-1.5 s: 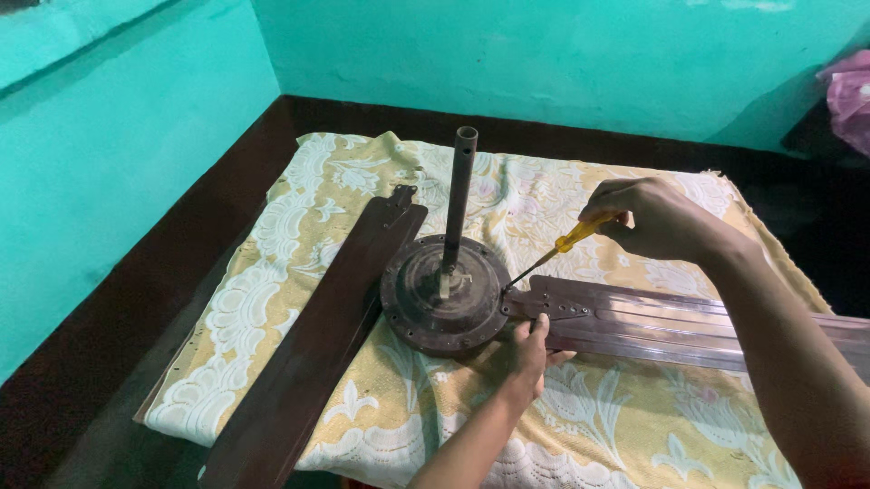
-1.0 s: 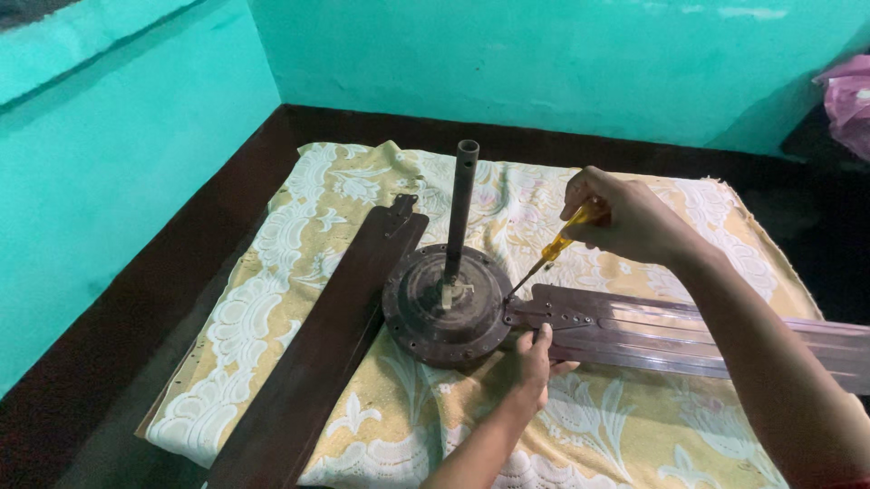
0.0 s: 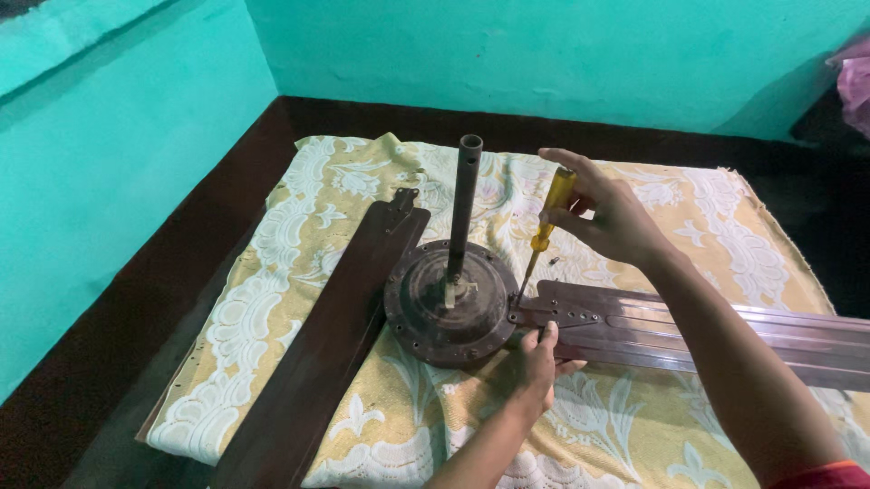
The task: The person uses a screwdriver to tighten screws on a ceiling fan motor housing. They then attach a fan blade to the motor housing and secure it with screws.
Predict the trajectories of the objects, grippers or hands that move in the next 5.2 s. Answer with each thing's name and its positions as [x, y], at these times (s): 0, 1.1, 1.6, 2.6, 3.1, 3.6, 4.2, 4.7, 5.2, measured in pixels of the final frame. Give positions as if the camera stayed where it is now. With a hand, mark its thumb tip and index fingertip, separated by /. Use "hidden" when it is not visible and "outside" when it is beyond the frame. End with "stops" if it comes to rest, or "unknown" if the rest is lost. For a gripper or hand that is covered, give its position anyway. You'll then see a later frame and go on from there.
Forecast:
right hand: [546, 217]/[544, 156] [551, 216]/[553, 179] [548, 216]/[551, 178] [549, 214]/[550, 179] [544, 212]/[534, 171] [533, 205]/[519, 174] [530, 210]/[516, 172] [515, 207]/[519, 165] [525, 217]/[534, 188]

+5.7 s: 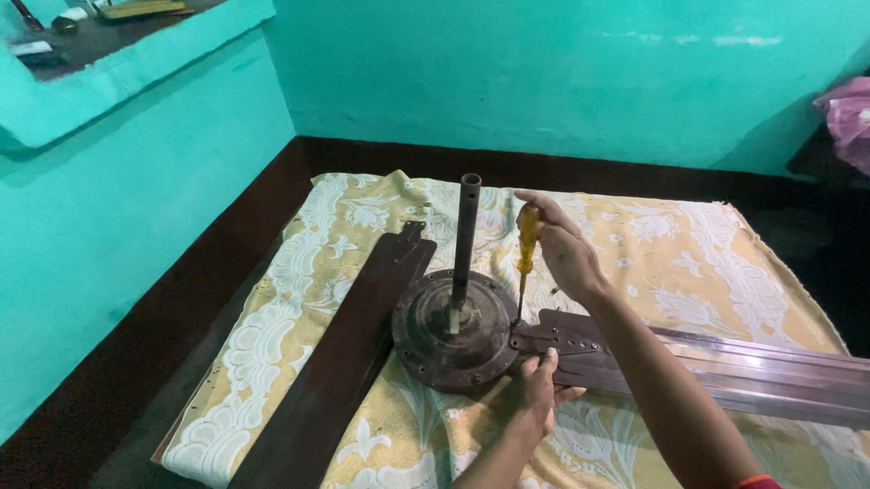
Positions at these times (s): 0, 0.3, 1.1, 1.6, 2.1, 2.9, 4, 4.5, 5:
right hand: [535, 228]/[523, 197] [528, 231]/[520, 206] [526, 257]/[519, 241] [516, 254]/[516, 219] [514, 246]/[508, 209] [517, 257]/[508, 222] [519, 260]/[522, 228] [516, 258]/[524, 216] [507, 260]/[516, 217]

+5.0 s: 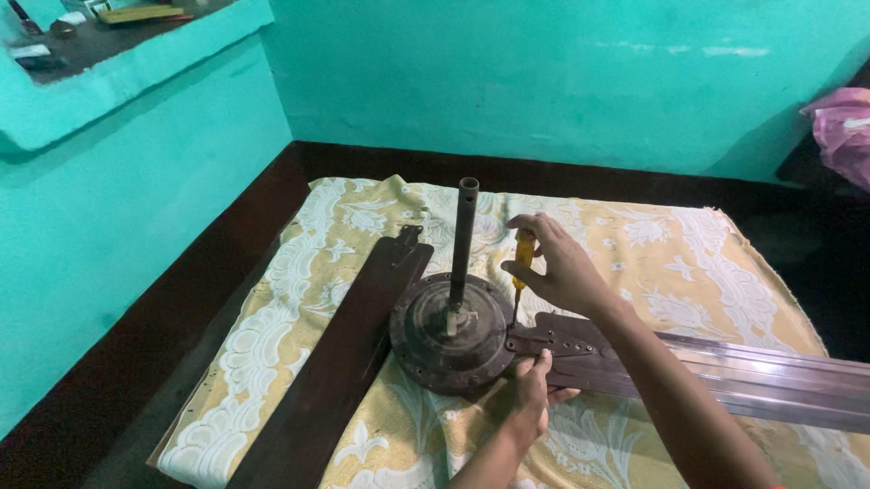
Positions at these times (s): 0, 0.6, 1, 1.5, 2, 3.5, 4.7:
yellow-handled screwdriver: [519, 278] [519, 276] [523, 284] [530, 280] [534, 279] [546, 281] [517, 279]
left hand: [543, 350]/[552, 356] [547, 348]/[556, 352] [527, 325]/[511, 304] [517, 352]/[517, 299] [518, 370]/[517, 297] [519, 367]/[511, 276] [537, 319]/[523, 277]
right hand: [504, 262]/[512, 220] [505, 254]/[524, 216] [520, 259]/[518, 226] [521, 252]/[518, 231] [538, 220]/[547, 252] [569, 211]/[578, 252] [507, 212]/[534, 251]

